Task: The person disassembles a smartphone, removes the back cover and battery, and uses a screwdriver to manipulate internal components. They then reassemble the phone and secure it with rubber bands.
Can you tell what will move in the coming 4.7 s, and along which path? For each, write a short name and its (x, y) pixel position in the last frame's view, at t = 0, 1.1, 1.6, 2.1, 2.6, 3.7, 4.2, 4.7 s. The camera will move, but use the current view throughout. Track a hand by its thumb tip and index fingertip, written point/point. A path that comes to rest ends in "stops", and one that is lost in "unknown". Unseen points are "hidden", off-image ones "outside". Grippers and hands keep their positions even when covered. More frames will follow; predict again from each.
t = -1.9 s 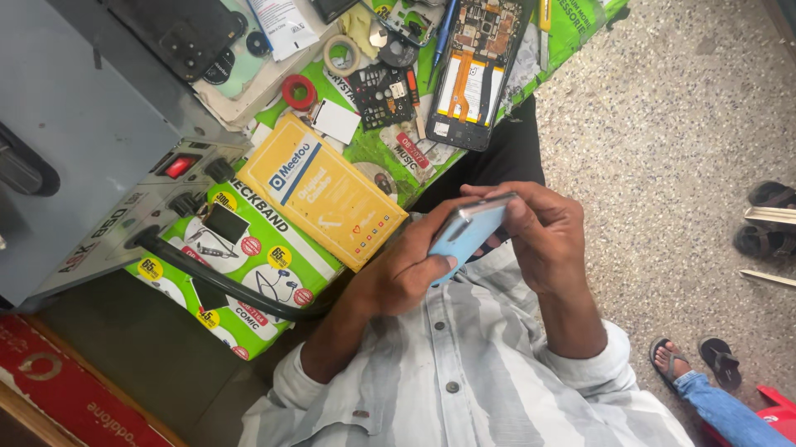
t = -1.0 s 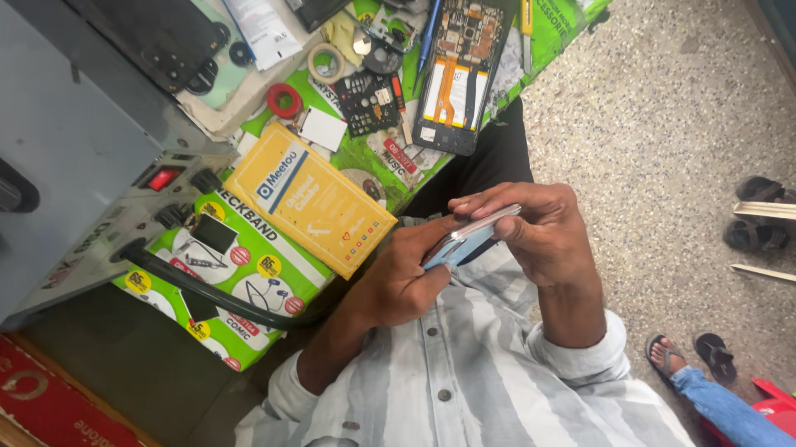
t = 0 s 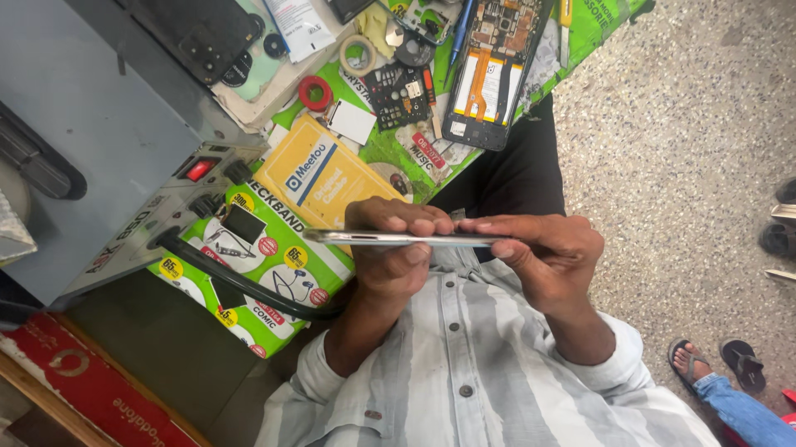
light blue smartphone: (408, 238) (421, 183) (403, 177) (412, 173) (421, 173) (458, 192) (470, 199) (460, 189)
left hand: (422, 249)/(399, 222) (411, 190)/(355, 94) (380, 153)/(334, 118) (382, 149)/(356, 125) (425, 167)/(415, 151) (410, 159)/(418, 140) (474, 192)/(455, 145) (464, 170)/(444, 121)
right hand: (491, 236)/(482, 221) (517, 170)/(488, 163) (460, 216)/(464, 196) (457, 199)/(456, 178) (460, 203)/(454, 169) (491, 191)/(448, 187) (523, 189)/(465, 179) (508, 175)/(453, 171)

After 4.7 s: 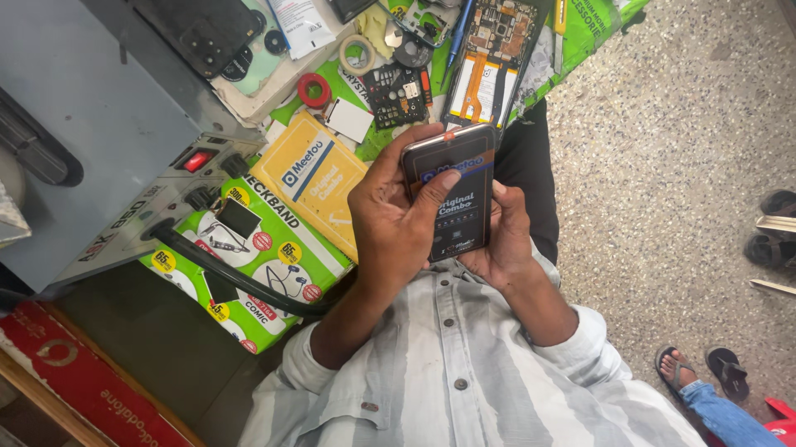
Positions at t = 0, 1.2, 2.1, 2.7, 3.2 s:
light blue smartphone: (453, 192) (475, 209) (433, 203) (426, 199) (420, 191)
left hand: (455, 174)/(437, 126) (473, 217)/(469, 169) (434, 187)/(416, 140) (429, 179)/(411, 135) (421, 168)/(400, 126)
right hand: (500, 180)/(446, 175) (509, 205)/(448, 187) (477, 184)/(427, 180) (471, 176)/(416, 183) (469, 170)/(414, 183)

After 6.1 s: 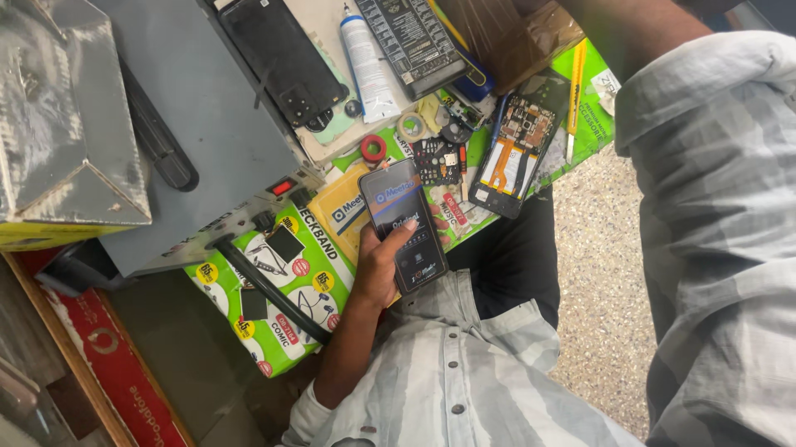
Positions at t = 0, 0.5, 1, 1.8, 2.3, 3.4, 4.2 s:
light blue smartphone: (404, 226) (403, 228) (403, 227) (384, 224) (397, 232) (423, 253) (447, 242)
red rubber band: hidden hidden hidden (423, 159) (432, 200) (541, 264) (508, 261)
left hand: (413, 223)/(423, 202) (412, 223)/(424, 204) (411, 224)/(421, 201) (397, 233)/(398, 189) (401, 237)/(418, 203) (432, 264)/(425, 233) (436, 254)/(414, 195)

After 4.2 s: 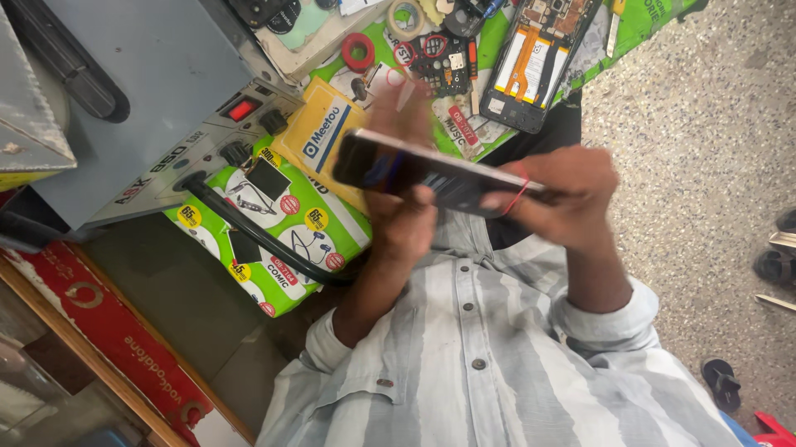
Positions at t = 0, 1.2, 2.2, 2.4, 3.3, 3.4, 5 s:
light blue smartphone: (442, 176) (465, 205) (490, 213) (499, 216) (480, 199) (480, 196) (307, 214)
red rubber band: (516, 196) (548, 207) (452, 200) (465, 200) (490, 180) (492, 176) (308, 214)
left hand: (424, 192)/(399, 118) (481, 201)/(436, 174) (502, 214)/(451, 173) (513, 218)/(466, 171) (494, 217)/(456, 144) (489, 224)/(458, 148) (343, 260)/(301, 161)
right hand: (488, 191)/(502, 171) (491, 249)/(501, 156) (500, 230)/(518, 197) (518, 225)/(532, 196) (533, 186)/(537, 170) (539, 183)/(539, 171) (164, 41)/(160, 30)

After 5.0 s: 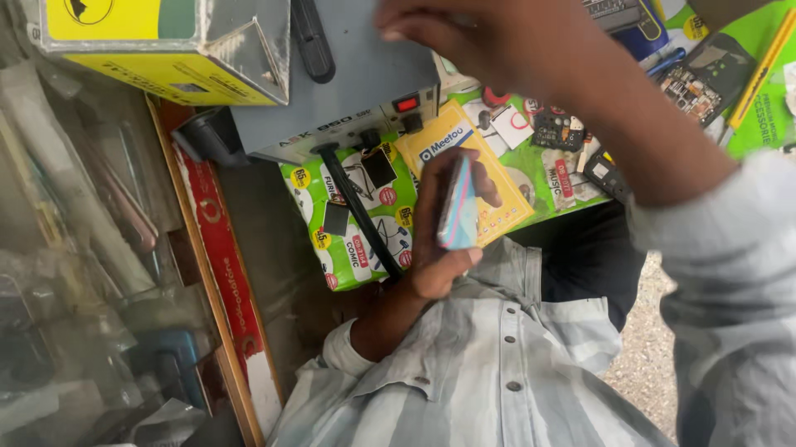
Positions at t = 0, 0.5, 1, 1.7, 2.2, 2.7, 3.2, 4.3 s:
light blue smartphone: (458, 205) (433, 184) (449, 183) (489, 204) (471, 189) (479, 210) (467, 204) (476, 203)
blue screwdriver: (663, 65) (663, 65) hidden hidden hidden hidden (613, 78) (595, 158)
red rubber band: (459, 205) (427, 185) (449, 183) (494, 209) (507, 206) (481, 216) (476, 217) (483, 211)
left hand: (478, 253)/(468, 159) (469, 193)/(433, 135) (486, 193)/(452, 131) (521, 210)/(499, 154) (508, 202)/(512, 157) (525, 217)/(484, 164) (543, 212)/(476, 171) (518, 195)/(475, 161)
right hand: (411, 34)/(409, 25) (327, 44)/(323, 40) (433, 54)/(436, 49) (526, 199)/(532, 190) (539, 213)/(539, 197) (510, 212)/(506, 204) (639, 42)/(651, 67) (571, 166)/(724, 186)

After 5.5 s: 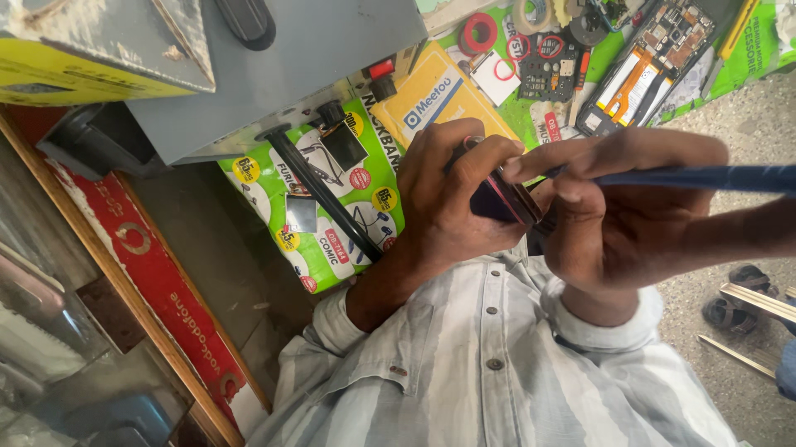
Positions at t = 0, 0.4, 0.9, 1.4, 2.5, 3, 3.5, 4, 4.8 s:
light blue smartphone: (495, 192) (496, 187) (501, 185) (504, 186) (451, 184) (445, 188) stops
blue screwdriver: (678, 178) (657, 169) (666, 177) (655, 162) (582, 212) (565, 216) (544, 212) (546, 211) (561, 217)
red rubber band: (505, 199) (509, 200) (512, 199) (516, 200) (505, 212) (498, 216) (490, 215) stops
left hand: (552, 180)/(506, 139) (560, 188)/(514, 144) (567, 190)/(521, 142) (568, 189)/(525, 147) (497, 209)/(543, 151) (489, 219)/(534, 165) (481, 225)/(522, 171) (485, 229)/(520, 172) (490, 229)/(518, 175)
right hand: (586, 162)/outside (622, 178)/outside (616, 182)/outside (605, 188)/(792, 130) (577, 229)/(603, 210) (563, 230)/(577, 213) (555, 222)/(555, 210) (543, 228)/(546, 204) (549, 223)/(556, 209)

